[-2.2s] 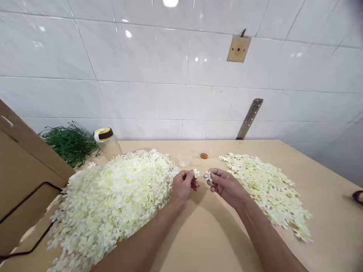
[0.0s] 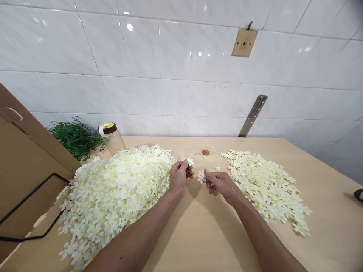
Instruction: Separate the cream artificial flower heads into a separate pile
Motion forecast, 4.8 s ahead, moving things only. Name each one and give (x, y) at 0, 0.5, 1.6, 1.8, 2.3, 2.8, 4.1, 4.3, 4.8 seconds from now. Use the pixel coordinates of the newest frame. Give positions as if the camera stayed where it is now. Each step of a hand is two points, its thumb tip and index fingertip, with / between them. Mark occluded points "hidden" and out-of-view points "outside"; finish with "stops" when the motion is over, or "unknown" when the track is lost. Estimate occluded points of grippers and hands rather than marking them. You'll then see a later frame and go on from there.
cream artificial flower head: (201, 177) (190, 200) stops
stack of cream flower heads: (190, 162) (194, 161) (199, 173) (199, 174) (200, 172) (202, 174) (204, 175) (204, 174) (202, 173)
left hand: (189, 160)/(189, 167) (193, 158)/(192, 166) (201, 170)/(199, 174) (202, 170)/(199, 175) (203, 169)/(200, 175) stops
right hand: (205, 171)/(205, 185) (205, 168)/(202, 171) (203, 171)/(204, 168) (200, 174)/(200, 172) (202, 172)/(204, 171) (204, 172)/(201, 172) (205, 170)/(203, 174) (205, 169)/(203, 175) (205, 170)/(203, 172)

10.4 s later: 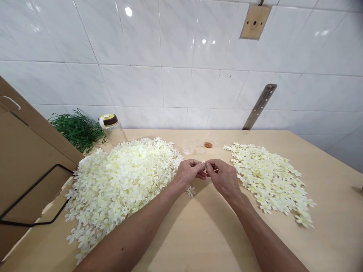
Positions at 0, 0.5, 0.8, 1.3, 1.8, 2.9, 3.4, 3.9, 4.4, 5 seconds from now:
stack of cream flower heads: (205, 165) (205, 164) (206, 165) (204, 163) (204, 164) (208, 164) (208, 165) (205, 165) (206, 164) (195, 171)
left hand: (208, 165)/(205, 168) (207, 163)/(205, 167) (209, 163)/(206, 167) (205, 165)/(202, 158) (205, 159)/(204, 166) (201, 159)/(202, 164) (202, 158)/(203, 164) (204, 163)/(201, 166) (206, 164)/(203, 170) (193, 170)/(191, 173)

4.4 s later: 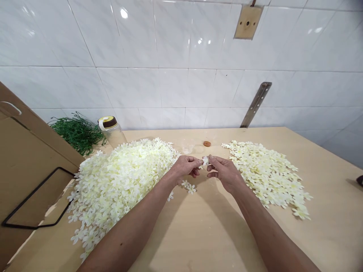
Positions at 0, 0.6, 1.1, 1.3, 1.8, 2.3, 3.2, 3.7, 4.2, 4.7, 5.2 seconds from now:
stack of cream flower heads: (205, 162) (194, 169) (186, 159) (195, 162) (200, 165) (201, 164) (202, 165) (201, 164) (202, 163) (202, 161) (206, 164)
cream artificial flower head: hidden (204, 165) (193, 178) hidden hidden hidden hidden hidden hidden hidden hidden
left hand: (205, 162)/(202, 168) (192, 169)/(190, 171) (188, 158)/(187, 155) (196, 159)/(194, 157) (202, 162)/(200, 163) (201, 158)/(197, 164) (204, 162)/(199, 168) (201, 165)/(198, 167) (205, 161)/(201, 166) (205, 158)/(203, 165) (207, 159)/(205, 165)
right hand: (209, 157)/(205, 163) (204, 160)/(206, 170) (196, 170)/(194, 173) (201, 162)/(198, 167) (202, 164)/(201, 172) (203, 163)/(205, 171) (204, 160)/(206, 172) (200, 163)/(202, 165) (201, 162)/(202, 161) (202, 162)/(200, 162) (207, 159)/(204, 163)

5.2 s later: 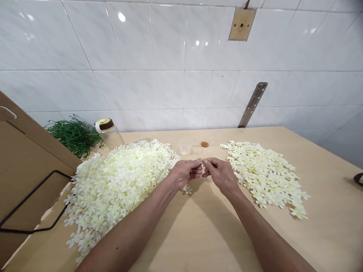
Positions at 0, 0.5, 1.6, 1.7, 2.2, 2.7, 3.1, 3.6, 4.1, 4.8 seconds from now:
stack of cream flower heads: (202, 165) (201, 163) (203, 164) (203, 165) (203, 162) (190, 152) (190, 151) (191, 152) (189, 150) (199, 161)
cream artificial flower head: hidden hidden hidden hidden hidden (205, 159) (206, 158) (198, 164) (184, 186) hidden
left hand: (203, 160)/(202, 166) (204, 158)/(201, 165) (204, 161)/(202, 167) (204, 161)/(202, 167) (201, 163)/(201, 167) (191, 152)/(190, 156) (191, 151)/(189, 155) (191, 152)/(189, 156) (189, 152)/(188, 154) (199, 163)/(198, 165)
right hand: (204, 160)/(201, 164) (203, 160)/(202, 163) (205, 160)/(203, 165) (205, 160)/(203, 165) (205, 158)/(204, 165) (207, 158)/(207, 161) (209, 156)/(208, 160) (198, 164)/(199, 164) (198, 171)/(197, 171) (200, 162)/(201, 161)

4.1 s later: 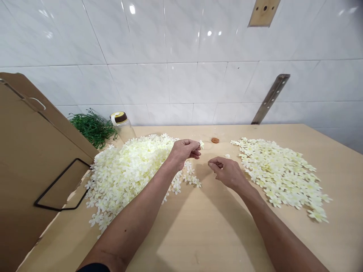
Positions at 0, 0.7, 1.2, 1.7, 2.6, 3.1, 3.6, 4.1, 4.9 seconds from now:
stack of cream flower heads: (201, 144) (211, 155) (213, 157) (214, 155) (213, 156) (212, 157) (214, 159) (213, 162) (202, 148)
left hand: (201, 146)/(200, 148) (210, 158)/(210, 160) (213, 156)/(213, 160) (213, 157)/(213, 160) (211, 157)/(212, 160) (210, 160)/(209, 163) (210, 153)/(206, 158) (218, 156)/(214, 161) (202, 150)/(200, 146)
right hand: (209, 166)/(208, 166) (213, 156)/(213, 156) (215, 155)/(214, 160) (216, 154)/(214, 160) (217, 153)/(215, 157) (215, 158)/(215, 162) (217, 154)/(217, 166) (214, 155)/(216, 167) (215, 159)/(216, 163)

